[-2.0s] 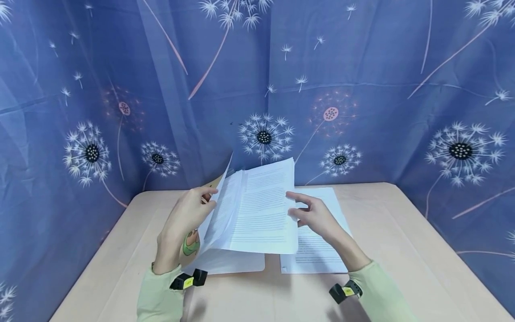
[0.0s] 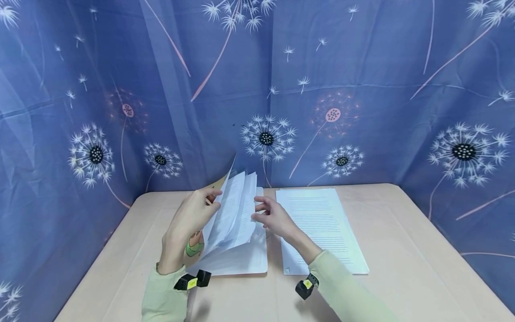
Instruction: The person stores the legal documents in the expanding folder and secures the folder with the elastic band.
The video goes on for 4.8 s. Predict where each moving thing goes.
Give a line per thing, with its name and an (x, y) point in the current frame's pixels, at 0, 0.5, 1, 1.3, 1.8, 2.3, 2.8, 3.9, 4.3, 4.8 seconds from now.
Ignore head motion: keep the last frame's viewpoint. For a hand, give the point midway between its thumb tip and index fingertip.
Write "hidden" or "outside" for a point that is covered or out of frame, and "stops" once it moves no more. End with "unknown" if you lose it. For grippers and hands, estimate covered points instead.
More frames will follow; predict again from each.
right hand: (255, 207) (247, 212) (245, 213) (246, 212) (263, 208) (280, 211) (290, 216) (321, 213) (337, 212) (346, 216)

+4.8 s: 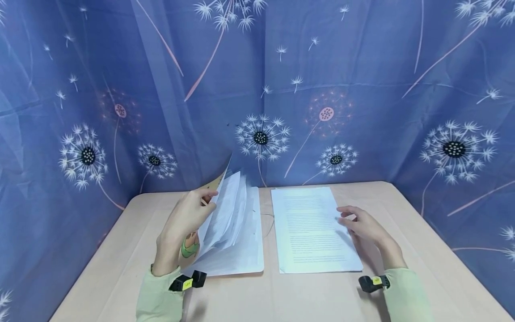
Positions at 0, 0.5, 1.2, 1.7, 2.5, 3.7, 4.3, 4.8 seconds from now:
white printed document: (313, 226) (313, 226) (315, 227) (319, 226) (319, 220) (312, 199) (313, 193) (304, 191)
right hand: (340, 214) (341, 220) (344, 220) (347, 227) (353, 209) (350, 196) (351, 188) (340, 190)

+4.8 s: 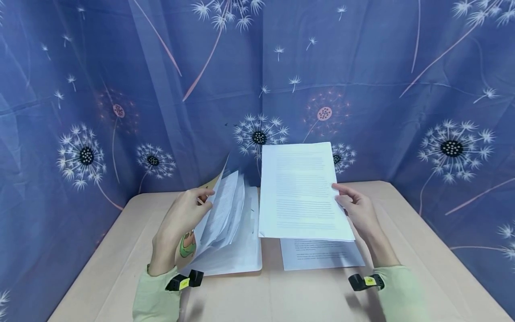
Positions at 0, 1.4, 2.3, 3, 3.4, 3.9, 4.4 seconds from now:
white printed document: (302, 191) (285, 208) (283, 218) (286, 227) (285, 218) (286, 210) (286, 209)
right hand: (338, 189) (319, 202) (313, 202) (313, 223) (317, 212) (321, 205) (321, 206)

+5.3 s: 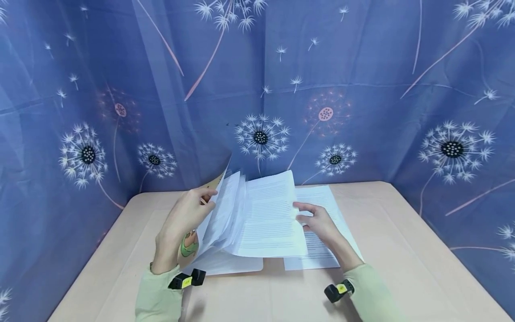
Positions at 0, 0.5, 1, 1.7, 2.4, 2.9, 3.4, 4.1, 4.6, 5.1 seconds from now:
white printed document: (264, 217) (254, 214) (248, 215) (243, 215) (240, 218) hidden hidden hidden hidden hidden
right hand: (298, 210) (284, 205) (271, 204) (253, 206) (251, 205) (255, 206) (281, 210) (312, 217) (329, 214) (344, 216)

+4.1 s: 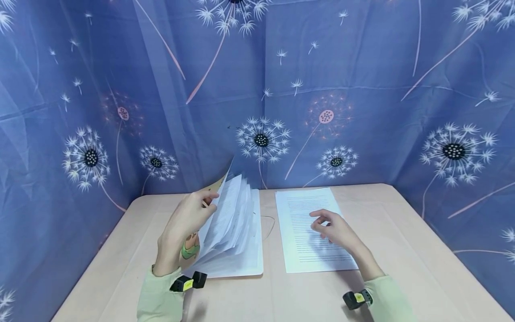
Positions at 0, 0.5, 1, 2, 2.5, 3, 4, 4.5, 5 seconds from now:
white printed document: (317, 228) (317, 228) (317, 228) (314, 228) (315, 227) (314, 229) (301, 209) (294, 213) (294, 214)
right hand: (314, 219) (330, 216) (346, 219) (347, 227) (347, 219) (343, 223) (332, 210) (327, 212) (327, 215)

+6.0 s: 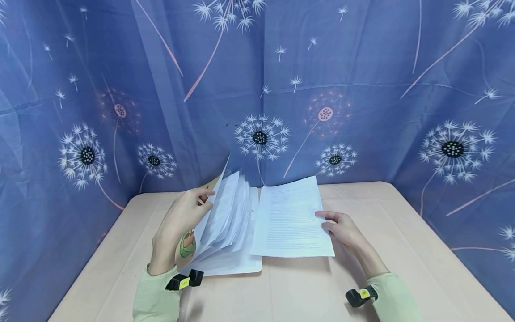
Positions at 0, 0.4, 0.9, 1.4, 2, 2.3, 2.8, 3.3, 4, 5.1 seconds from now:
white printed document: (291, 219) (289, 214) (288, 211) (282, 219) (276, 221) (274, 219) (267, 215) (268, 216) (256, 218) (248, 224)
right hand: (322, 219) (320, 215) (321, 213) (315, 218) (306, 221) (304, 217) (296, 211) (297, 213) (278, 214) (253, 217)

